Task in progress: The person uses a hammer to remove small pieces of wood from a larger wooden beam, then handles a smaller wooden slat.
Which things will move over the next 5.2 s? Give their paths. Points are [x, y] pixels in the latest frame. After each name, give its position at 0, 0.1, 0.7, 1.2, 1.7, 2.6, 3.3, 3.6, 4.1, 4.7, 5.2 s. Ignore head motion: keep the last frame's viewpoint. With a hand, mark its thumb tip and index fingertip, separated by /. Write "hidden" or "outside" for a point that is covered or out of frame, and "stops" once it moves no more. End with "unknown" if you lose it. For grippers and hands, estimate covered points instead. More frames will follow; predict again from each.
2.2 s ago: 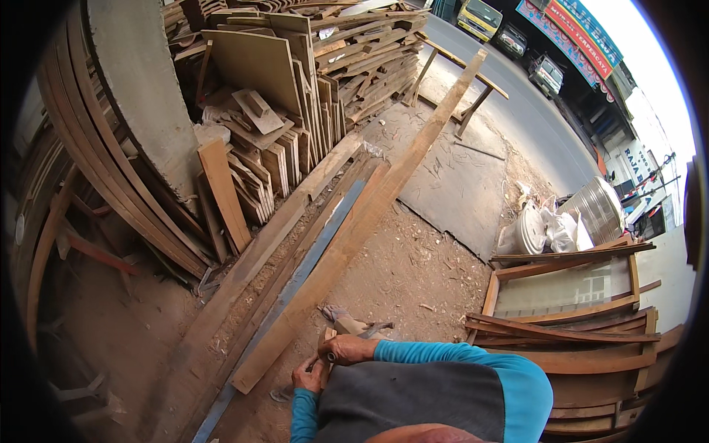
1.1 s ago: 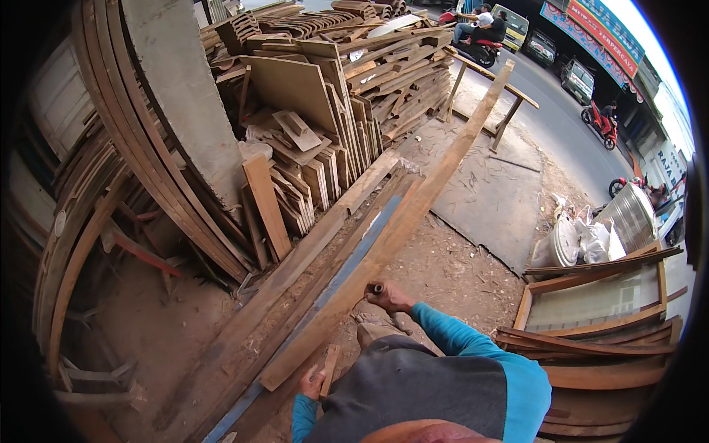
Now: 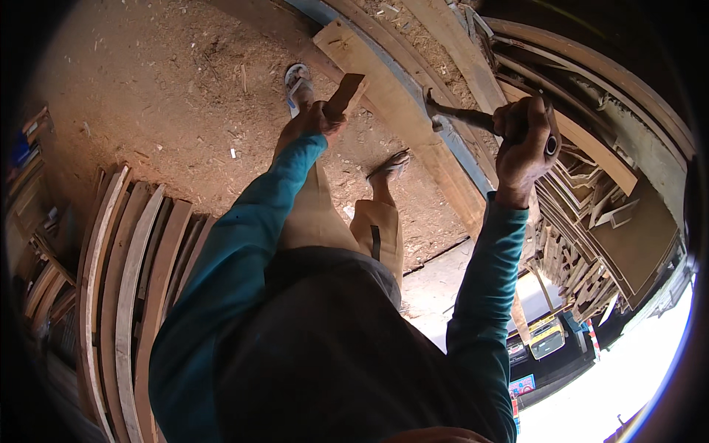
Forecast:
claw hammer with pipe handle: [479, 120] [428, 51] [339, 5] [362, 2] [339, 2] [336, 24] [344, 3] outside [327, 4] outside outside
short wooden block: [345, 97] [349, 91] [349, 80] [353, 80] [350, 84] [347, 82] [353, 46] [335, 35] [348, 41] [338, 33] [343, 34]
left hand: [317, 103]/[340, 105] [324, 104]/[330, 93] [344, 104]/[340, 83] [347, 107]/[342, 85] [345, 111]/[338, 90] [344, 117]/[333, 101] [361, 66]/[354, 45] [357, 59]/[344, 36] [360, 60]/[342, 35] [361, 60]/[345, 36] [355, 54]/[340, 30]
right hand: [541, 103]/[522, 115] [478, 18]/[466, 37] outside outside outside outside outside outside outside outside outside

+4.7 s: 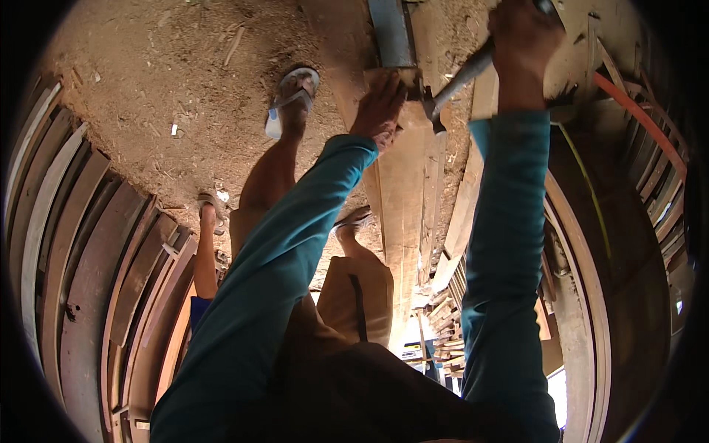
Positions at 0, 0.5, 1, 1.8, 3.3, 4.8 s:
claw hammer with pipe handle: [471, 69] [475, 91] [450, 230] [364, 276] [364, 279] [317, 367]
short wooden block: [399, 84] [404, 91] [411, 103] [441, 165] [390, 76] [329, 379]
left hand: [392, 122]/[396, 84] [389, 110]/[395, 71] [373, 112]/[395, 80] [440, 153]/[442, 143] [371, 87]/[377, 36] [291, 286]/[289, 254]
right hand: outside [562, 96]/[541, 115] [490, 254]/[470, 256] [353, 291]/[350, 287] [350, 282]/[348, 282] [325, 366]/[321, 360]

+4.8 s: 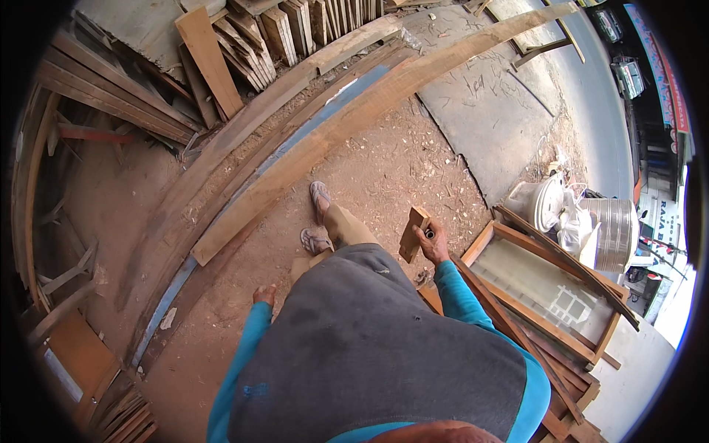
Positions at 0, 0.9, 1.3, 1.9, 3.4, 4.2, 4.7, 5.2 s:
claw hammer with pipe handle: [428, 234] [485, 226] hidden hidden [567, 97] hidden hidden hidden
short wooden block: [413, 234] [487, 213] [504, 180] [520, 140] [567, 84] [565, 81] stops
long wooden beam: [371, 102] [371, 102] [449, 51] [482, 42] [509, 37] [509, 48] [506, 46] [513, 48]
left hand: [275, 285]/[263, 284] [404, 121]/[391, 117] [402, 85]/[389, 86] [482, 38]/[470, 30] [512, 39]/[490, 26] [517, 53]/[507, 37] [514, 49]/[508, 36] [518, 48]/[513, 35]
right hand: [414, 227]/[421, 226] [489, 221]/[486, 227] [489, 188]/[489, 195] [510, 149]/[508, 155] [564, 92]/[562, 96] [562, 88]/[562, 90] [561, 88]/[561, 89] [559, 86]/[557, 86]

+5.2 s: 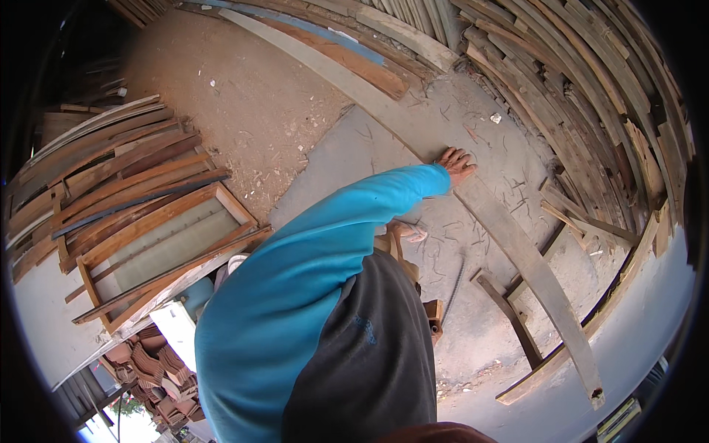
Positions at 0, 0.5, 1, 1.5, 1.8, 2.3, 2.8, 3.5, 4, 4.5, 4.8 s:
claw hammer with pipe handle: hidden [411, 257] [304, 152] [262, 110] [263, 141] [236, 111] [221, 73] [258, 54] [260, 60] [268, 66] [269, 71]
short wooden block: [433, 316] [403, 234] [293, 143] [256, 104] [248, 113] [221, 101] [211, 63] [254, 44] [258, 53] [261, 60] [260, 67]
long wooden beam: [419, 138] [419, 133] [419, 133] [419, 133] [419, 133] [419, 133] [419, 133] [419, 133] [318, 126] [318, 117] [319, 113]
left hand: [454, 189]/[472, 169] [387, 251]/[406, 222] [297, 162]/[314, 157] [240, 116]/[257, 99] [240, 113]/[258, 112] [216, 97]/[226, 97] [205, 60]/[216, 62] [249, 41]/[260, 45] [252, 48]/[263, 55] [257, 57]/[269, 61] [257, 64]/[267, 67]
right hand: [424, 317]/[426, 317] [398, 248]/[410, 238] [285, 139]/[304, 135] [238, 139]/[229, 124] [233, 115]/[235, 100] [289, 44]/[303, 42] [321, 11]/[334, 17] [312, 49]/[320, 67] [299, 48]/[304, 67] [298, 43]/[310, 59] [294, 45]/[312, 54]

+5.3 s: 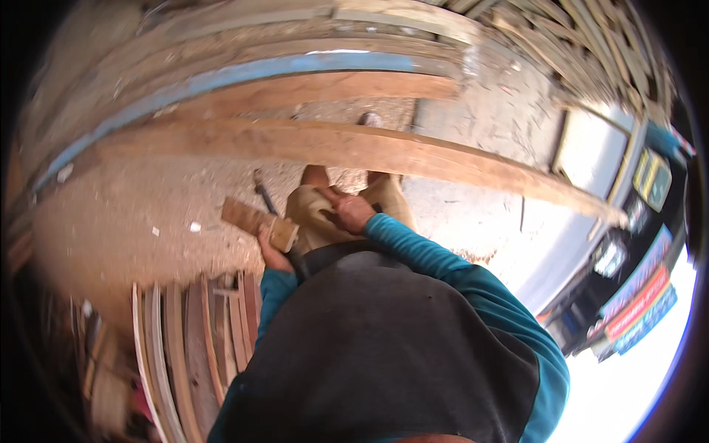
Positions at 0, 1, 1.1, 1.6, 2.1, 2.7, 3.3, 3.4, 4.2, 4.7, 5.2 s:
claw hammer with pipe handle: [275, 216] [298, 275] [304, 283] [132, 288] [36, 263] [52, 191] [79, 164] [81, 163] [68, 189] [71, 186] [72, 184]
short wooden block: [259, 224] [200, 259] [178, 261] [118, 261] [112, 244] [123, 155] [121, 150] [120, 148] [117, 146] [116, 146] [128, 141]
left hand: [261, 227]/[280, 219] [207, 283]/[209, 256] [182, 278]/[180, 256] [125, 276]/[122, 262] [118, 258]/[120, 250] [128, 170]/[123, 159] [125, 157]/[120, 151] [125, 156]/[120, 151] [123, 153]/[115, 151] [123, 153]/[111, 144] [133, 151]/[125, 145]
right hand: [322, 215]/[318, 193] [296, 285]/[307, 275] [283, 287]/[298, 277] [112, 278]/[122, 270] [27, 266]/[30, 240] [41, 191]/[47, 181] [68, 161]/[71, 155] [66, 159]/[70, 154] [64, 185]/[66, 185] [64, 182]/[67, 181] [68, 181]/[70, 180]

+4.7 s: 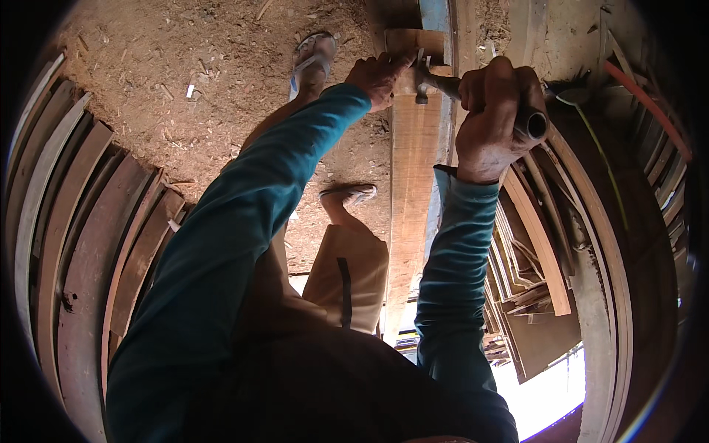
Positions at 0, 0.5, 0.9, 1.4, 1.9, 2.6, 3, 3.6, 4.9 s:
claw hammer with pipe handle: [454, 87] [453, 99] [464, 132] [475, 176] [494, 163] [490, 180] [457, 317] [355, 378] [295, 335]
short wooden block: [408, 78] [396, 73] [405, 71] [417, 69] [418, 66] [413, 48] [401, 180] [358, 316] [373, 327]
left hand: [390, 95]/[411, 53] [375, 85]/[386, 56] [377, 104]/[410, 70] [371, 89]/[392, 54] [379, 84]/[409, 49] [374, 87]/[411, 57] [364, 194]/[405, 178] [344, 325]/[361, 310] [377, 333]/[383, 320]
right hand: [496, 60]/[482, 64] [476, 72]/[473, 77] [497, 144]/[485, 138] [455, 149]/[466, 155] [495, 182]/[489, 190] [483, 212]/[473, 221] [440, 341]/[436, 340] [346, 383]/[345, 380] [302, 333]/[298, 332]

